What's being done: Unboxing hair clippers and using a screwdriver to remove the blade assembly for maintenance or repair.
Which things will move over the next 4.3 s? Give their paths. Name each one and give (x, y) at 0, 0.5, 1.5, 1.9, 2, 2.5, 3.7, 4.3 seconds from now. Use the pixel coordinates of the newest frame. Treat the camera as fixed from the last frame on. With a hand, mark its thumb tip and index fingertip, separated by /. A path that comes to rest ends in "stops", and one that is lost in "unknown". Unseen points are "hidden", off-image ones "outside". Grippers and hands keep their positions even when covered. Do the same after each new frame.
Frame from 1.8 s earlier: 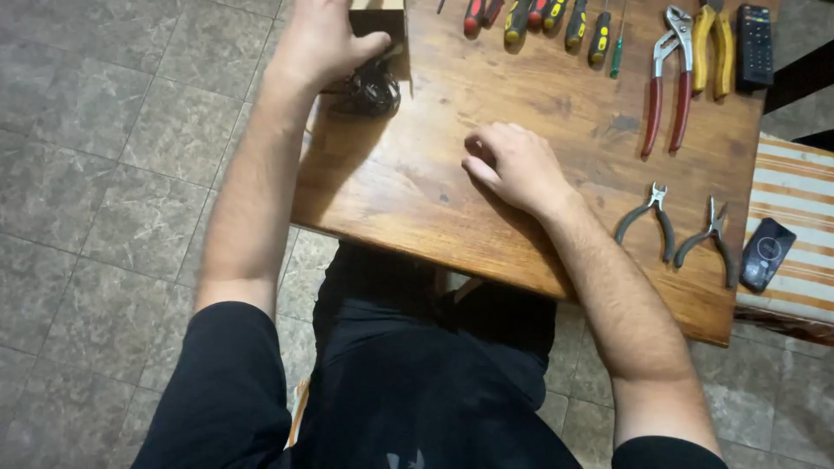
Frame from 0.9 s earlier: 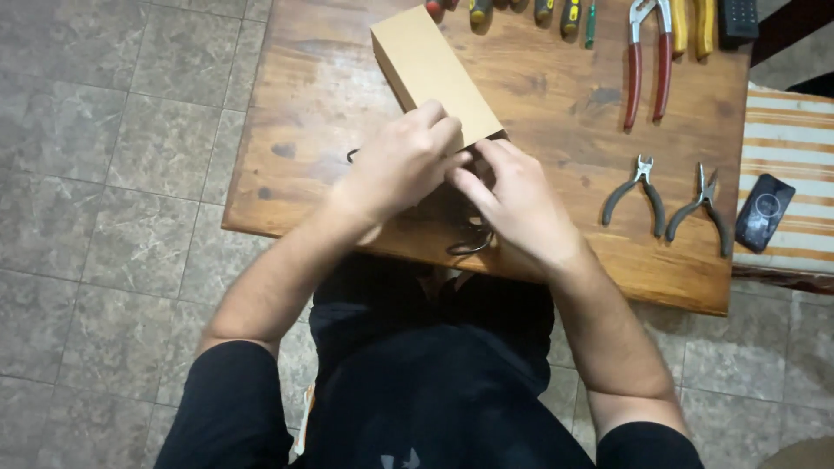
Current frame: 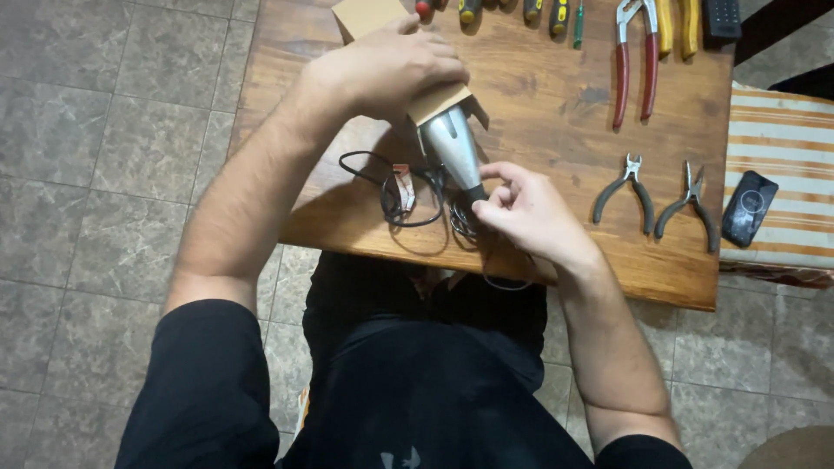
brown cardboard box: (397, 52) (396, 45) outside stops
silver and black corded hair clippers: (452, 146) (446, 130) (485, 76) (482, 88) (505, 115) (528, 122) (607, 93) (606, 103)
left hand: (418, 119)/(456, 93) (392, 80)/(426, 49) (492, 91)/(497, 51) (493, 136)/(483, 46) (505, 155)/(502, 66) (500, 178)/(509, 120) (460, 132)/(468, 121) (489, 158)/(505, 126)
right hand: (473, 204)/(465, 176) (473, 194)/(468, 164) (487, 154)/(467, 163) (535, 160)/(516, 126) (550, 176)/(551, 104) (569, 146)/(572, 89) (666, 105)/(652, 47) (643, 118)/(641, 59)

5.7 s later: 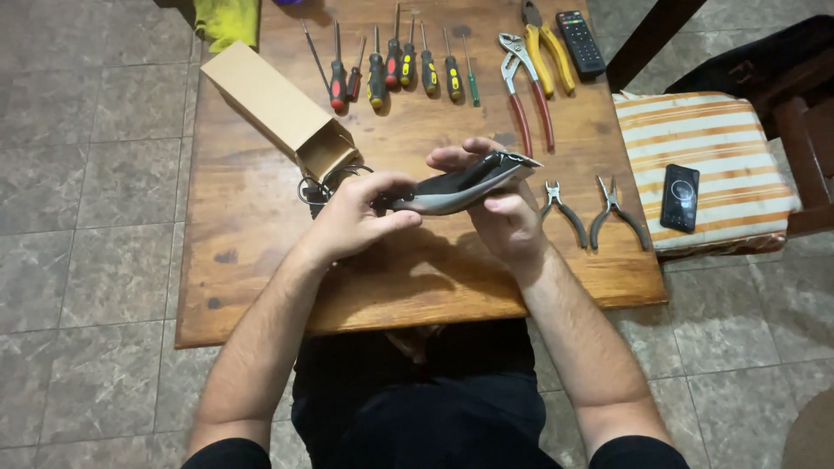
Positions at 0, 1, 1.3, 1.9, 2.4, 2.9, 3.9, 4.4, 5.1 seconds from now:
silver and black corded hair clippers: (459, 186) (445, 194) (435, 179) (433, 194) (441, 192) (436, 196) (436, 191) (432, 180) (421, 189)
left hand: (416, 217)/(418, 183) (423, 219)/(421, 175) (423, 208)/(403, 165) (415, 207)/(400, 170) (416, 217)/(412, 172) (385, 181)/(407, 179) (425, 220)/(411, 171) (406, 203)/(404, 160) (404, 194)/(409, 179)
right hand: (491, 207)/(474, 141) (464, 218)/(447, 153) (444, 222)/(444, 150) (430, 234)/(437, 162) (427, 229)/(437, 167) (431, 228)/(450, 150) (434, 222)/(462, 143) (446, 200)/(464, 148) (437, 198)/(465, 140)

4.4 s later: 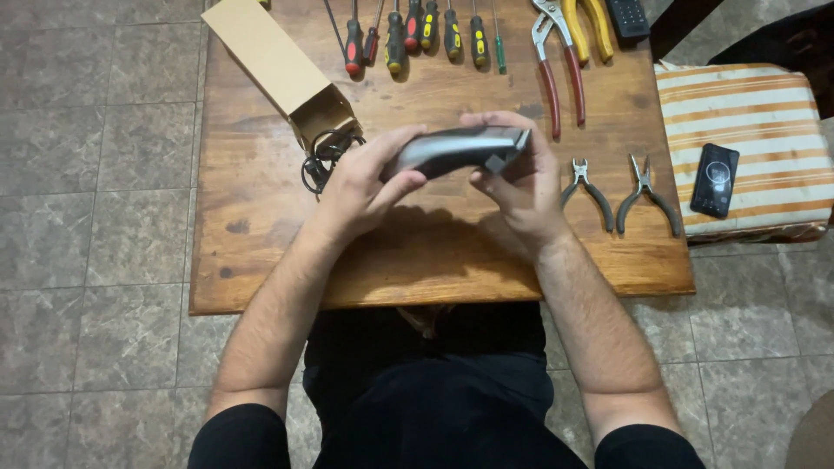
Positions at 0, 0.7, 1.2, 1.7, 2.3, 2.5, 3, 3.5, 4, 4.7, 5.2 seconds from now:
silver and black corded hair clippers: (453, 150) (440, 160) (430, 165) (430, 165) (421, 160) (421, 159) (428, 162) (424, 158) (421, 160) (418, 155) (412, 154)
large black and yellow screwdriver: (395, 40) (395, 40) (395, 40) (395, 40) (395, 40) (390, 33) (549, 84) (580, 155) (519, 206) (504, 205) (482, 196)
left hand: (424, 175)/(424, 127) (422, 165)/(428, 149) (446, 201)/(437, 133) (444, 198)/(435, 132) (437, 190)/(418, 129) (438, 189)/(420, 129) (442, 191)/(422, 131) (438, 185)/(415, 128) (431, 189)/(418, 124) (423, 184)/(412, 120) (418, 181)/(408, 122)
right hand: (467, 172)/(490, 116) (457, 170)/(491, 107) (465, 173)/(469, 125) (476, 159)/(457, 128) (379, 79)/(387, 41) (382, 77)/(387, 47) (586, 110)/(583, 82) (590, 175)/(611, 162) (541, 209)/(542, 194) (518, 213)/(524, 198) (496, 206)/(505, 186)

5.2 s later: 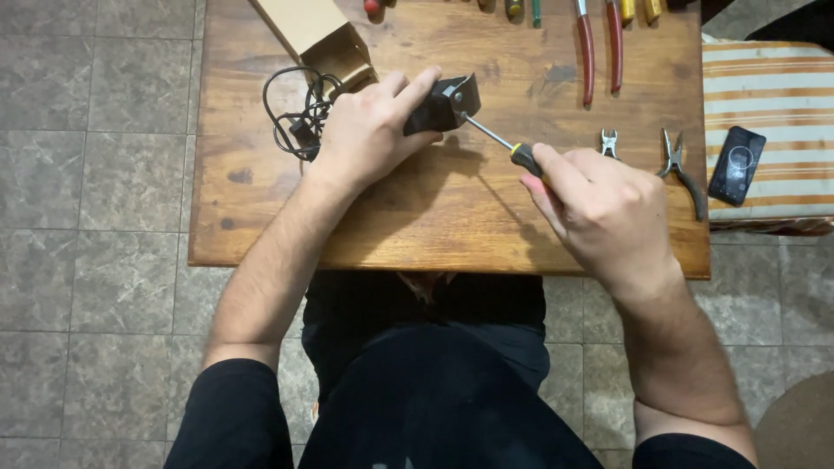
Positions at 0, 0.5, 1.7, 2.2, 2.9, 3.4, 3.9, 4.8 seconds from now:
silver and black corded hair clippers: (433, 108) (448, 123) (435, 103) (437, 109) (430, 108) (419, 92) (425, 94) (431, 94)
large black and yellow screwdriver: (521, 154) (534, 157) (534, 139) (531, 169) (520, 157) (517, 135) (521, 145) (525, 148)
left hand: (436, 139)/(432, 71) (454, 152)/(453, 84) (438, 135)/(429, 71) (436, 133)/(442, 80) (453, 135)/(466, 85) (450, 115)/(460, 64) (452, 116)/(459, 68) (456, 118)/(463, 76)
right hand: (524, 170)/(536, 148) (525, 166)/(558, 160) (536, 154)/(542, 146) (523, 184)/(517, 162) (510, 166)/(512, 174) (504, 151)/(523, 117) (529, 160)/(531, 153) (524, 165)/(527, 135)

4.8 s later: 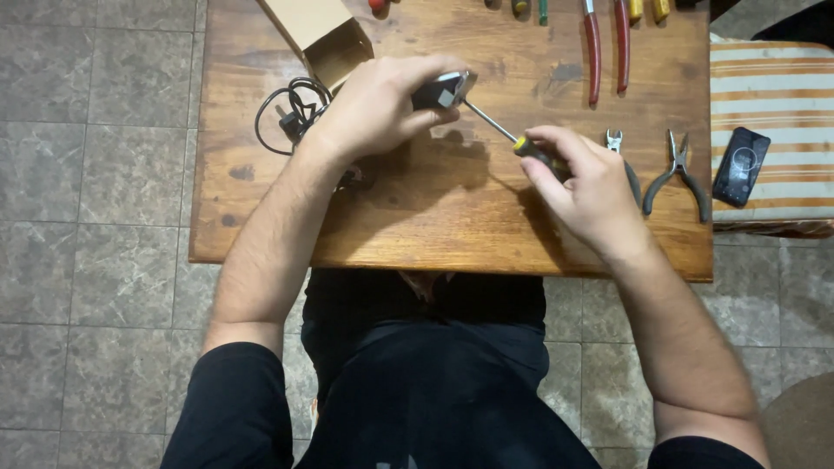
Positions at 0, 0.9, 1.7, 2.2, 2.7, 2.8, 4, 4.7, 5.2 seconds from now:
large black and yellow screwdriver: (529, 149) (543, 142) (525, 157) (524, 153) (523, 157) (526, 157) (523, 164) (638, 115) (564, 146)
small silver screw: hidden hidden hidden hidden hidden hidden (471, 109) (573, 177) hidden
left hand: (458, 116)/(467, 73) (454, 116)/(461, 74) (453, 118)/(461, 77) (453, 116)/(458, 77) (453, 118)/(459, 73) (452, 118)/(458, 74) (453, 120)/(459, 71) (438, 114)/(458, 70) (440, 116)/(458, 74)
right hand: (527, 164)/(530, 134) (549, 157)/(568, 128) (541, 171)/(564, 148) (561, 164)/(560, 153) (554, 169)/(562, 155) (534, 178)/(566, 153) (545, 168)/(542, 164) (618, 133)/(639, 118) (567, 170)/(583, 150)

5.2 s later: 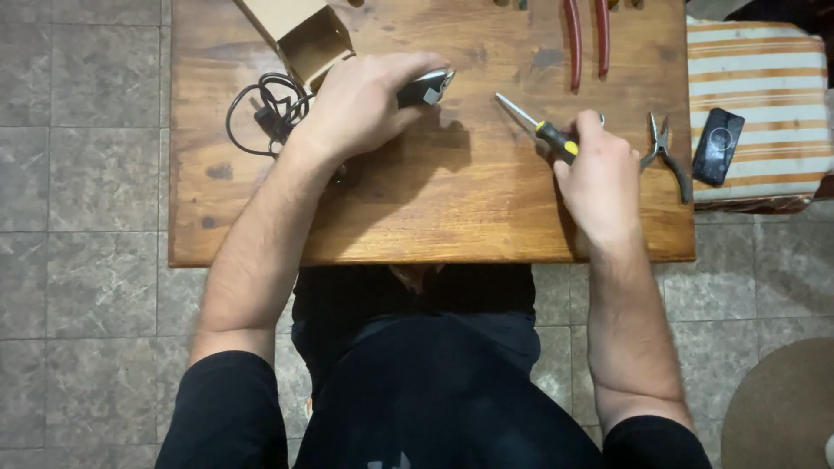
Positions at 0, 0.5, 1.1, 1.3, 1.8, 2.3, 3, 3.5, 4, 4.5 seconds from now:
large black and yellow screwdriver: (550, 134) (540, 65) (560, 7) (548, 15) (515, 145) (510, 156) (497, 155) (499, 145) (511, 137) (515, 130)
right hand: (554, 158)/(568, 137) (542, 100)/(546, 68) (543, 33)/(563, 11) (548, 44)/(560, 22) (512, 163)/(520, 136) (506, 170)/(512, 147) (507, 153)/(499, 164) (497, 154)/(507, 133) (515, 136)/(522, 129) (514, 130)/(529, 131)

